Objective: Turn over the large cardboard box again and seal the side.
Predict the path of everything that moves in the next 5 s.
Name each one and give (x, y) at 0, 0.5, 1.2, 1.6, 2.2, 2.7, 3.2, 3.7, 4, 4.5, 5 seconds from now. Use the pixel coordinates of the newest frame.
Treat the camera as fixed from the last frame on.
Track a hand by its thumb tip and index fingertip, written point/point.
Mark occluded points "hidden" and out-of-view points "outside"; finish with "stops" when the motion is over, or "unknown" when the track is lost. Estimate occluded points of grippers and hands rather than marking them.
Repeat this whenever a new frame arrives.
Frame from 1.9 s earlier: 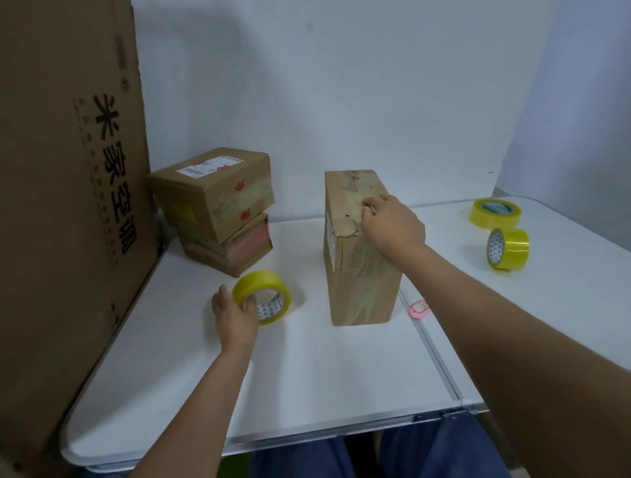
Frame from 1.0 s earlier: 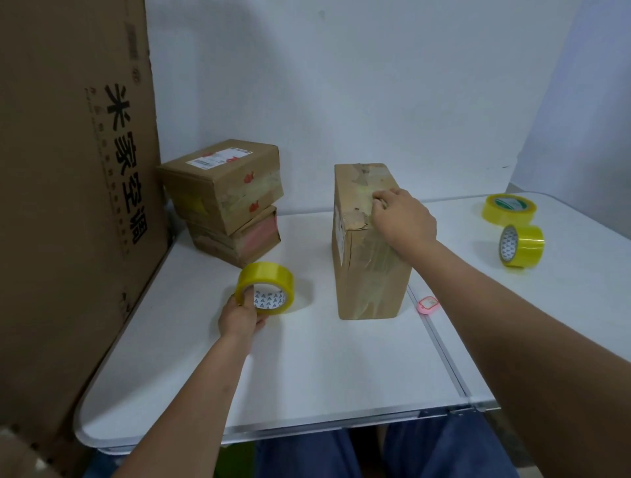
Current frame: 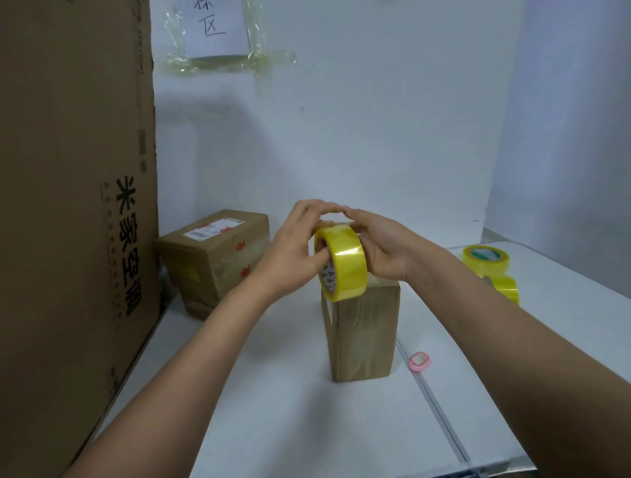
large cardboard box with white label: (360, 317) (360, 317) (368, 322) (373, 321) (374, 329) stops
yellow tape roll: (341, 262) (369, 240) (391, 250) (396, 251) (384, 262) stops
left hand: (327, 246)/(343, 210) (317, 213)/(323, 190) (361, 261)/(345, 272) (342, 254)/(338, 251) (330, 257)/(325, 257) (329, 262)/(327, 264) (340, 255)/(324, 258) (332, 254)/(329, 253) (339, 257)/(331, 257) (338, 208)/(347, 228) (353, 218)/(349, 228)
right hand: (341, 209)/(322, 232) (369, 201)/(363, 202) (381, 208)/(373, 214) (384, 212)/(378, 217) (363, 221)/(361, 230) (359, 221)/(359, 230) (355, 221)/(356, 230) (357, 221)/(357, 230) (358, 222)/(359, 231) (359, 222)/(358, 233) (351, 218)/(356, 231)

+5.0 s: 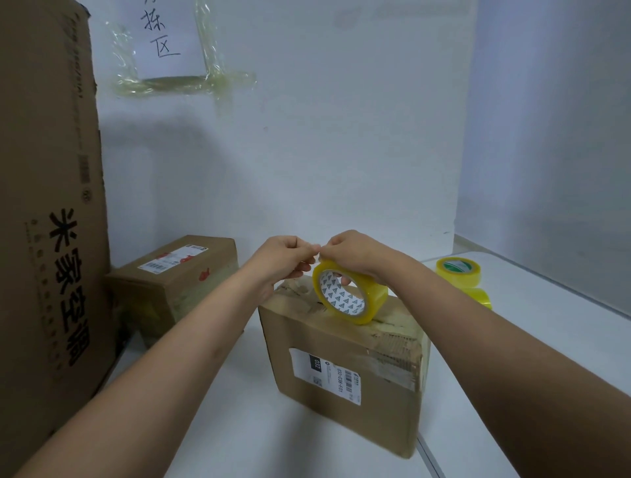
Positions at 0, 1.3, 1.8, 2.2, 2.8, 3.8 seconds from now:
left hand: (319, 245)/(315, 255) (261, 270)/(256, 278) (256, 274)/(254, 281) (260, 282)/(256, 290) (271, 323)/(283, 317) (279, 275)/(292, 297)
right hand: (316, 245)/(323, 258) (327, 257)/(339, 263) (322, 261)/(328, 271) stops

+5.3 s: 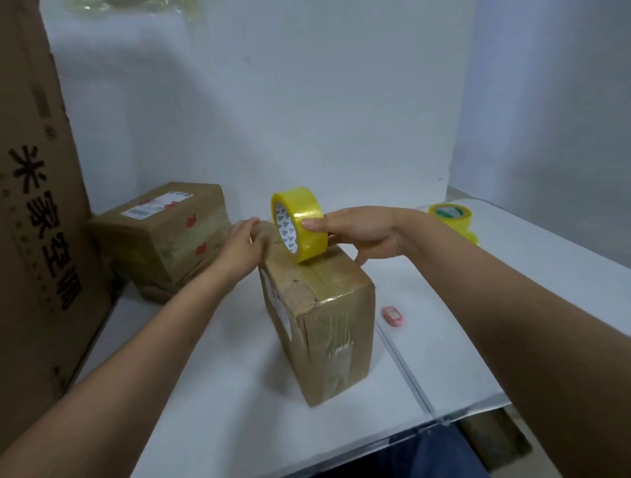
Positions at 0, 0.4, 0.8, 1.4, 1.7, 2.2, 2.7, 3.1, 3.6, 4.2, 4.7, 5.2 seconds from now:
large cardboard box with white label: (318, 313) (311, 328) (294, 285) (292, 274) stops
yellow tape roll: (299, 224) (289, 228) (278, 209) (289, 220) (304, 252) (309, 276) (314, 291) (317, 303) (341, 298) (359, 297) stops
left hand: (264, 230)/(259, 221) (333, 311)/(282, 257) (302, 279)/(273, 236) (301, 266)/(279, 227) (297, 267)/(281, 228) (296, 269)/(277, 226) (297, 264)/(280, 226) (301, 264)/(277, 226) (319, 262)/(274, 229) (270, 206)/(265, 205) (290, 229)/(285, 220) (308, 241)/(304, 230)
right hand: (301, 226)/(294, 238) (289, 228)/(285, 248) (271, 197)/(274, 222) (273, 180)/(285, 217) (290, 209)/(288, 237) (290, 229)/(297, 253) (297, 245)/(297, 267) (301, 260)/(309, 278) (325, 258)/(333, 277) (317, 240)/(339, 252) stops

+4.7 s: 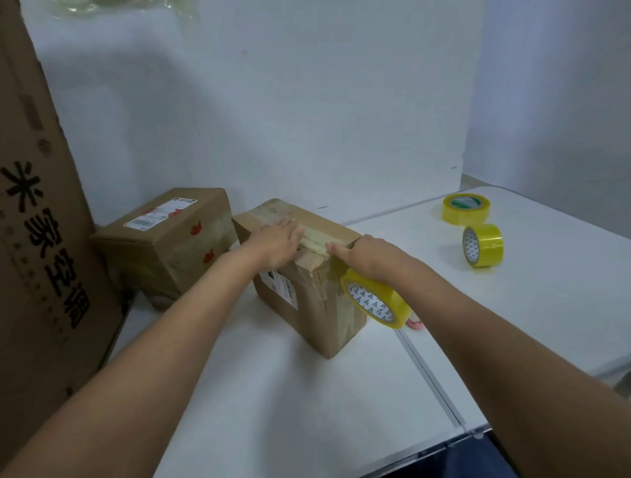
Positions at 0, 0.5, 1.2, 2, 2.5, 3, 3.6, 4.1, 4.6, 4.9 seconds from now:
large cardboard box with white label: (306, 278) (302, 277) (300, 278) (320, 264) (326, 277) (319, 281) (321, 278) (316, 270) (313, 265) (314, 265)
yellow tape roll: (376, 299) (375, 296) (375, 292) (337, 196) (306, 165) (292, 165) (295, 170) (334, 203) (354, 263) (359, 263)
left hand: (298, 229)/(292, 218) (319, 242)/(313, 229) (334, 266)/(326, 233) (285, 190)/(295, 181) (270, 188)/(281, 180) (292, 205)/(304, 202) (315, 249)/(307, 223) (311, 236)/(305, 216) (314, 233)/(299, 214) (317, 237)/(297, 212)
right hand: (328, 240)/(351, 255) (326, 239)/(349, 254) (338, 236)/(355, 252) (331, 156)/(328, 182) (310, 133)/(301, 160) (298, 149)/(297, 157) (292, 145)/(291, 168) (320, 156)/(316, 180) (332, 213)/(334, 246) (338, 214)/(342, 245)

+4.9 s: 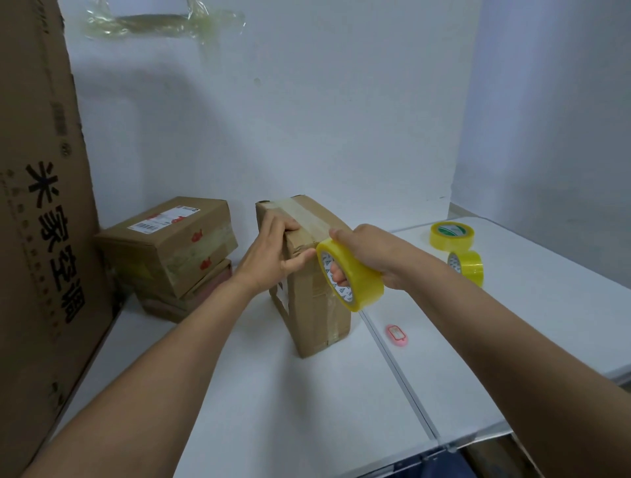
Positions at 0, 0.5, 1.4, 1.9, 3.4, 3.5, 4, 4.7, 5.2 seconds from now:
large cardboard box with white label: (308, 276) (308, 274) (301, 271) (300, 270) (312, 305) (311, 306) (305, 314) (309, 296) (302, 287)
yellow tape roll: (349, 274) (351, 287) (355, 286) (349, 289) (296, 200) (285, 203) (282, 213) (294, 220) (324, 268)
left hand: (312, 250)/(296, 226) (314, 250)/(296, 229) (283, 193)/(282, 203) (325, 233)/(320, 217) (263, 207)/(270, 214) (259, 212)/(259, 207) (310, 324)/(310, 265) (309, 291)/(299, 260) (306, 276)/(296, 254)
right hand: (333, 229)/(335, 257) (334, 245)/(333, 268) (331, 235)/(343, 272) (329, 234)/(331, 268) (309, 205)/(301, 205) (297, 209)/(292, 210) (283, 208)/(288, 218) (293, 192)/(289, 213) (308, 223)/(310, 248)

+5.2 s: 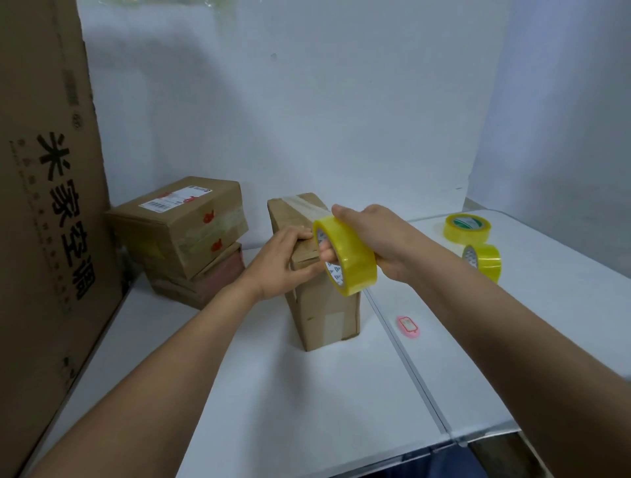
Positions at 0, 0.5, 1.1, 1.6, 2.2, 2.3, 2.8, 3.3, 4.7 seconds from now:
large cardboard box with white label: (317, 274) (315, 272) (315, 270) (311, 273) (299, 275) (299, 276) (301, 276) (304, 275) (325, 265)
yellow tape roll: (344, 255) (354, 281) (353, 298) (366, 310) (367, 301) (367, 302) (363, 302) (357, 294) (305, 163)
left hand: (322, 263)/(312, 240) (323, 264)/(305, 239) (321, 263)/(303, 239) (302, 247)/(293, 224) (311, 228)/(294, 219) (325, 238)/(304, 225) (336, 258)/(331, 232) (324, 259)/(319, 228) (325, 240)/(305, 204)
right hand: (330, 208)/(329, 234) (338, 237)/(332, 269) (338, 255)/(330, 287) (350, 268)/(349, 293) (342, 246)/(353, 270) (341, 246)/(352, 276) (338, 245)/(348, 283) (343, 242)/(352, 269) (312, 154)/(308, 165)

